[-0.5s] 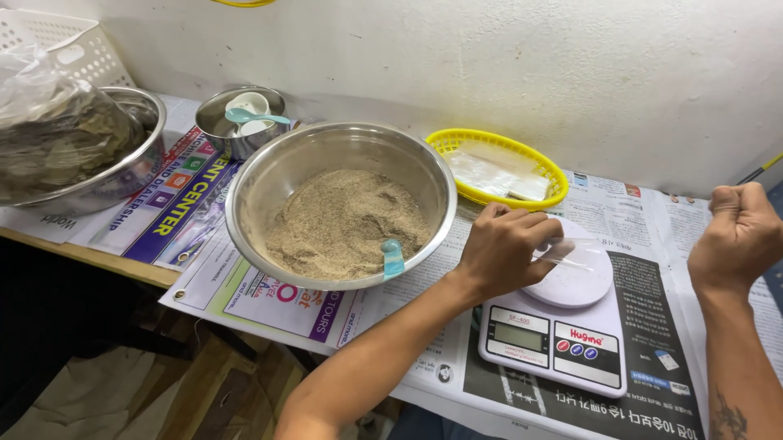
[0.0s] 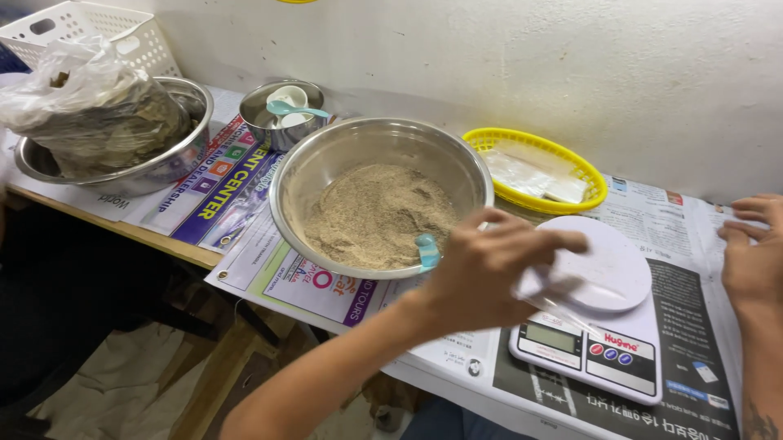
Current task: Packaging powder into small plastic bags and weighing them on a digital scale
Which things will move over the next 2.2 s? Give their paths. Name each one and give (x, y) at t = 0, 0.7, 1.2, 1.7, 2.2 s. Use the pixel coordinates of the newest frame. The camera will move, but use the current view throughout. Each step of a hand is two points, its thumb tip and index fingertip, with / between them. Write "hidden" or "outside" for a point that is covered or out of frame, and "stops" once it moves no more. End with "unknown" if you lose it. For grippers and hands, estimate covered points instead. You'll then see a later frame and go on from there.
small clear plastic bag: (551, 297) (337, 139) (332, 137) (321, 125) (331, 135)
small blue plastic scoop: (427, 252) (427, 252) (420, 193) (382, 166) (398, 212)
left hand: (578, 282)/(584, 250) (348, 148)/(340, 130) (344, 144)/(336, 131) (336, 134)/(329, 122) (342, 143)/(339, 133)
right hand: (730, 229)/(737, 204) (429, 281)/(415, 246) (418, 183)/(421, 185) (382, 151)/(375, 148) (416, 206)/(412, 213)

